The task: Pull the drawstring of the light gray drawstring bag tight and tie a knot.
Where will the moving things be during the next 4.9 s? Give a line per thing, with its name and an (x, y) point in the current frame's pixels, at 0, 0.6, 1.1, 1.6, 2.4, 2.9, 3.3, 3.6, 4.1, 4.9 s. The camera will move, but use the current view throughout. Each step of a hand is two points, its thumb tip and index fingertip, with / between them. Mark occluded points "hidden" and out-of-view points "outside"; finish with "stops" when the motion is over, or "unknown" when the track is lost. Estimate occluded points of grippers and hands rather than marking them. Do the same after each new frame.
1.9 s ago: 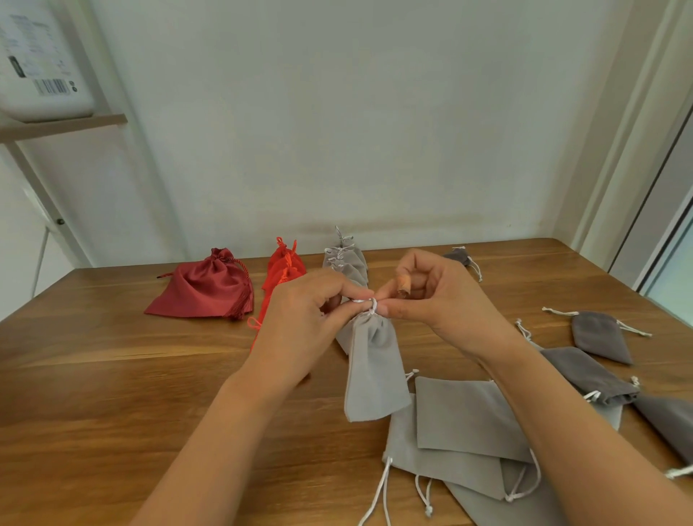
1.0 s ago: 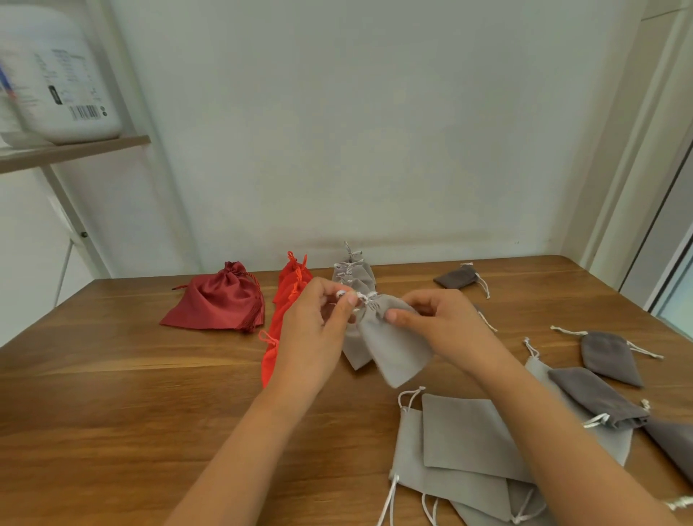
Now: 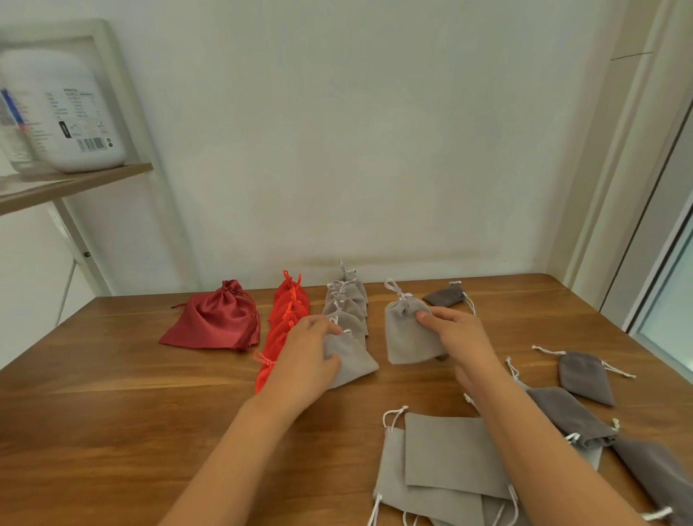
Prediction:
light gray drawstring bag: (412, 332) (400, 287) stops
light gray drawstring bag: (454, 453) (454, 453) (454, 453) (454, 453) (473, 464) (439, 329) (391, 332) (389, 327) (378, 317) (379, 315)
light gray drawstring bag: (349, 359) (349, 353) (345, 355) (341, 342) (337, 348) stops
left hand: (330, 352)/(344, 321) (356, 351)/(346, 302) (339, 345)/(334, 331) (333, 337)/(329, 310) (442, 471)/(441, 420) (415, 343)/(435, 374) (372, 344)/(387, 359) (375, 353)/(389, 366) (331, 322)/(347, 306) (304, 295)/(305, 317)
right hand: (418, 311)/(415, 307) (408, 282)/(413, 278) (406, 277)/(415, 268) (410, 363)/(408, 347) (462, 463)/(459, 439) (428, 304)/(439, 316) (400, 311)/(400, 321) (407, 313)/(399, 323) (424, 327)/(410, 318) (469, 288)/(460, 305)

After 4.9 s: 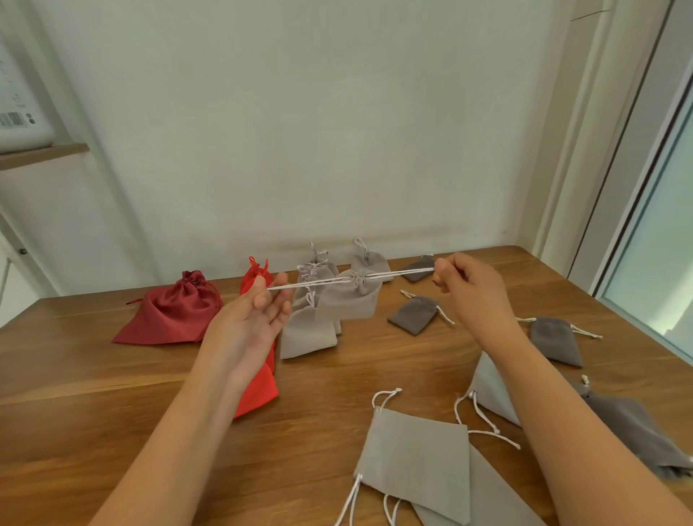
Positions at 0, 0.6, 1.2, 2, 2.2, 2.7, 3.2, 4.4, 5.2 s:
light gray drawstring bag: (350, 296) (338, 372) (350, 385) (341, 384) (339, 384) (341, 385) (365, 383) (351, 337) (358, 382)
left hand: (263, 277)/(263, 300) (313, 308)/(327, 300) (351, 329)/(360, 325) (339, 325)/(350, 315) (342, 328)/(346, 317) (334, 330)/(340, 319) (336, 324)/(349, 306) (300, 287)/(312, 302) (352, 324)/(360, 332)
right hand: (439, 260)/(430, 278) (366, 301)/(358, 294) (345, 322)/(343, 299) (341, 323)/(333, 336) (357, 313)/(347, 318) (341, 341)/(337, 321) (347, 321)/(341, 311) (391, 288)/(386, 282) (344, 319)/(334, 304)

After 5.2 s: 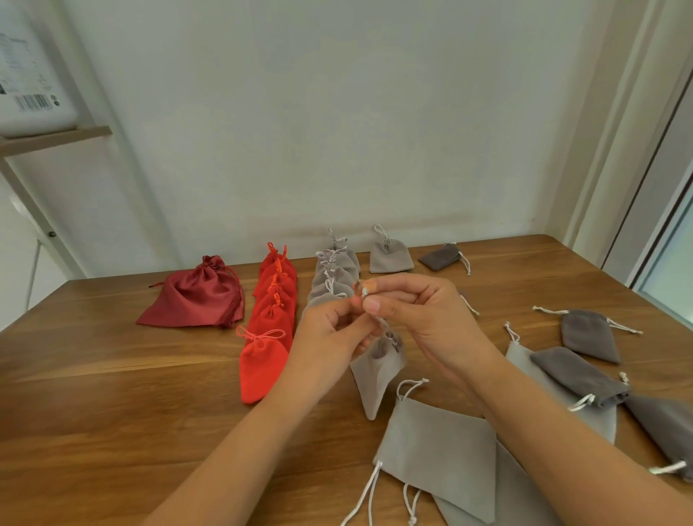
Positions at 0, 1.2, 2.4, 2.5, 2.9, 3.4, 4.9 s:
light gray drawstring bag: (377, 371) (382, 347) (364, 322) (366, 330) (370, 332) (373, 324) (378, 351)
left hand: (374, 311)/(382, 319) (360, 297)/(368, 321) (361, 311)/(363, 300) (361, 311)/(364, 300) (359, 310)/(361, 299) (350, 305)/(354, 299) (383, 327)/(384, 321)
right hand: (367, 306)/(358, 290) (366, 311)/(357, 283) (377, 288)/(364, 285) (366, 307)/(352, 289) (356, 320)/(354, 303) (355, 322)/(357, 311) (388, 303)/(371, 302)

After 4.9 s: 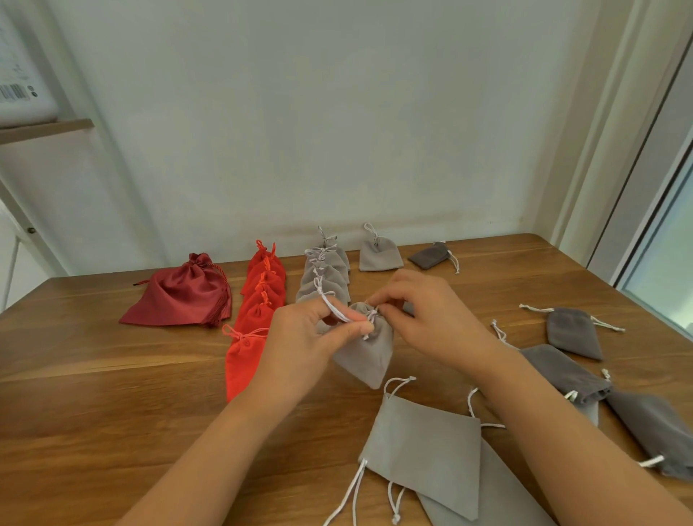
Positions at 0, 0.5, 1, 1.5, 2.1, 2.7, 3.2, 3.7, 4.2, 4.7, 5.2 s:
light gray drawstring bag: (365, 349) (348, 348) (369, 341) (361, 338) (371, 355) (355, 345) (349, 317) (365, 324) (381, 340) (368, 349) (353, 354)
left hand: (370, 325)/(371, 319) (356, 313)/(356, 309) (375, 331)/(372, 327) (347, 293)/(354, 304) (363, 315)/(370, 314) (344, 305)/(349, 331) (341, 309)/(342, 304) (349, 324)/(353, 313) (355, 304)/(356, 292) (341, 299)/(340, 294) (346, 295)/(347, 288)
right hand: (376, 302)/(359, 300) (368, 305)/(365, 304) (380, 290)/(373, 291) (374, 290)/(367, 287) (357, 298)/(349, 293) (349, 306)/(344, 295) (347, 317)/(352, 314) (352, 320)/(342, 305) (355, 319)/(358, 316) (361, 298)/(362, 296) (368, 306)/(389, 288)

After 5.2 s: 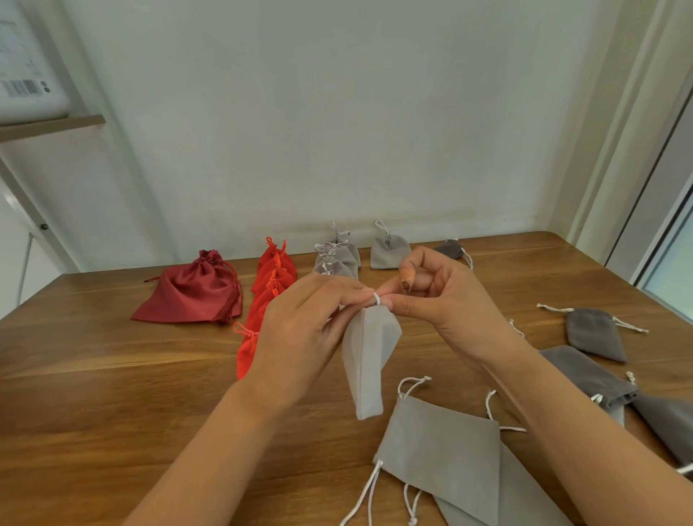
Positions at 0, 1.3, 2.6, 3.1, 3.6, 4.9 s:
light gray drawstring bag: (369, 354) (383, 343) (403, 264) stops
light gray drawstring bag: (442, 454) (442, 454) (442, 454) (442, 454) (435, 419) (416, 319)
left hand: (363, 294)/(363, 286) (392, 299)/(389, 315) (408, 246)/(383, 256) (427, 378)/(385, 374) (415, 392)/(403, 382) (370, 317)/(384, 307)
right hand: (385, 305)/(407, 286) (396, 283)/(389, 286) (452, 300)/(442, 285) (454, 310)/(439, 288) (425, 281)/(415, 275) (427, 257)/(413, 270)

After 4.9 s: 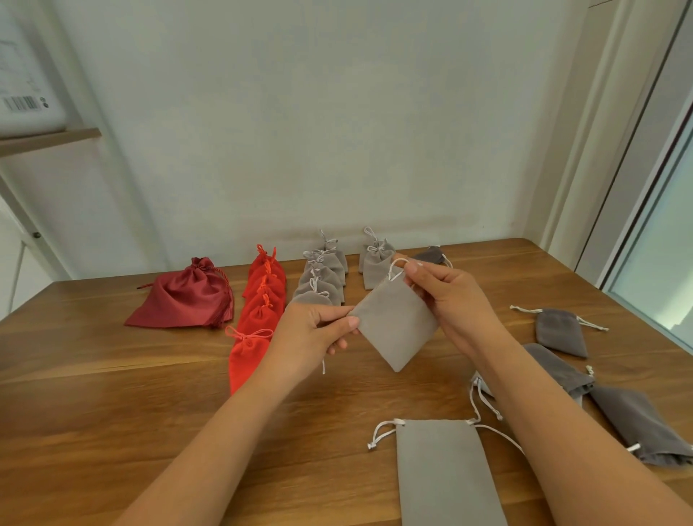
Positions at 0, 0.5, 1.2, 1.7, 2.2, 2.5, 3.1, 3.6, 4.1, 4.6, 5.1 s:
light gray drawstring bag: (396, 320) (405, 325) (432, 313) (433, 311) (435, 312) (437, 311) (441, 308) (416, 292) (397, 290) (366, 345) (360, 323)
left hand: (354, 319)/(367, 309) (359, 312)/(369, 308) (362, 325)/(361, 329) (361, 341)/(368, 343) (359, 345)/(364, 345) (358, 347)/(364, 347) (361, 348)/(365, 339) (326, 319)/(330, 325) (297, 285)/(304, 288) (314, 270)/(318, 269) (332, 291)/(321, 285)
right hand: (406, 263)/(393, 275) (422, 258)/(396, 266) (451, 251)/(433, 257) (451, 248)/(434, 258) (453, 245)/(434, 255) (456, 243)/(439, 255) (459, 241)/(443, 252) (484, 249)/(472, 247) (471, 247)/(460, 242) (349, 324)/(342, 310) (371, 285)/(362, 285)

